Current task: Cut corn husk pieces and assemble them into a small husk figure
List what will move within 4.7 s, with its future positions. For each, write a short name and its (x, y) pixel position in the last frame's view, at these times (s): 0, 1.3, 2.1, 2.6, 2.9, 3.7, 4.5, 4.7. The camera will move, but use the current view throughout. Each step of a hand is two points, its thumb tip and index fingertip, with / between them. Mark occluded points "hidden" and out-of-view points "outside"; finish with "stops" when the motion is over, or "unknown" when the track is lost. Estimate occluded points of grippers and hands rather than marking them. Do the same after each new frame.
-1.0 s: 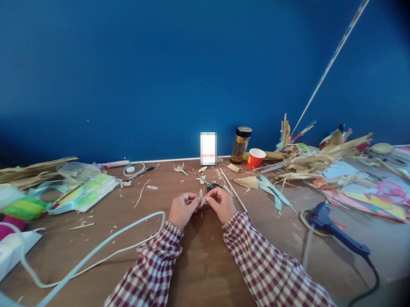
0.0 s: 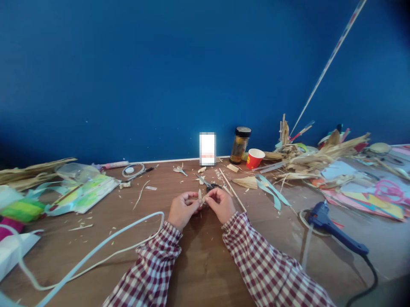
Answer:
left hand: (203, 200)/(200, 196) (204, 202)/(202, 201) (204, 204)/(203, 205) (204, 201)/(202, 199) stops
right hand: (206, 197)/(208, 197) (206, 198)/(208, 192) (205, 201)/(205, 193) stops

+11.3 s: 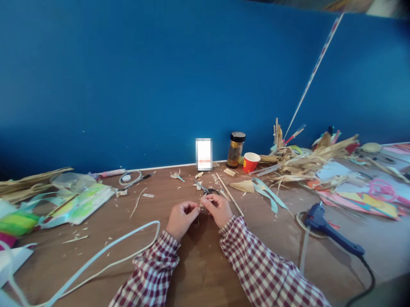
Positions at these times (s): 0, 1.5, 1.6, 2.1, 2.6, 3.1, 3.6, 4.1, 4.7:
left hand: (202, 208)/(200, 210) (204, 210)/(203, 206) (204, 209)/(203, 207) (204, 209)/(202, 209) (203, 209)/(201, 210) (197, 201)/(198, 198) (195, 201)/(196, 204) stops

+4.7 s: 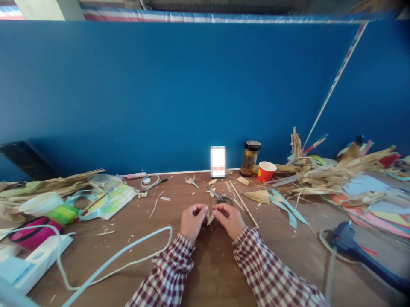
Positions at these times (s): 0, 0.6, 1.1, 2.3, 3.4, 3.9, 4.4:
left hand: (208, 207)/(208, 209) (213, 212)/(212, 212) (213, 209)/(215, 206) (214, 211)/(215, 210) (200, 204)/(200, 199) (209, 215)/(208, 218) (207, 207)/(206, 208)
right hand: (214, 211)/(213, 210) (222, 204)/(219, 202) (218, 206)/(218, 210) (216, 209)/(216, 213) (225, 204)/(223, 202) (219, 212)/(216, 207) (214, 214)/(213, 217)

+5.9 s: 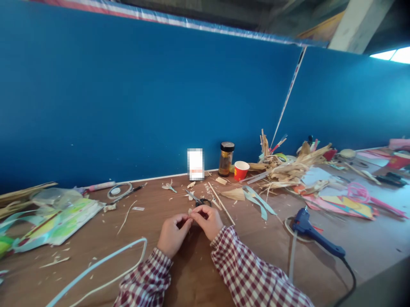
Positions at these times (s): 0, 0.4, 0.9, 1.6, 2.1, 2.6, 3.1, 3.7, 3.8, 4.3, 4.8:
small corn husk figure: (191, 214) (191, 213) (190, 213) (189, 214) (187, 212) (187, 212) (186, 215) (187, 214) (187, 213) (185, 213) (179, 212)
left hand: (193, 219)/(194, 222) (193, 219)/(193, 223) (191, 218)/(189, 206) (190, 219)/(190, 211) (186, 216)/(185, 213) (186, 215)/(185, 212) (188, 216)/(186, 213) (188, 217)/(186, 214) (187, 217)/(186, 214) (186, 216)/(184, 213) (180, 215)/(177, 213)
right hand: (193, 213)/(191, 214) (193, 212)/(193, 217) (191, 214)/(191, 214) (192, 212)/(193, 214) (195, 210)/(194, 217) (194, 212)/(193, 218) (195, 248)/(192, 250) (241, 296)/(229, 272) outside/(236, 282) (295, 208)/(290, 194) (218, 275)/(214, 277)

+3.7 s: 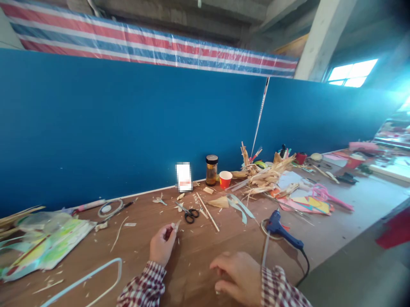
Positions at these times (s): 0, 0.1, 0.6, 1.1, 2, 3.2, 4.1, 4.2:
right hand: (217, 289)/(209, 272) (225, 295)/(213, 279) (256, 215)/(255, 204) (199, 275)/(198, 278) (235, 209)/(236, 207) unknown

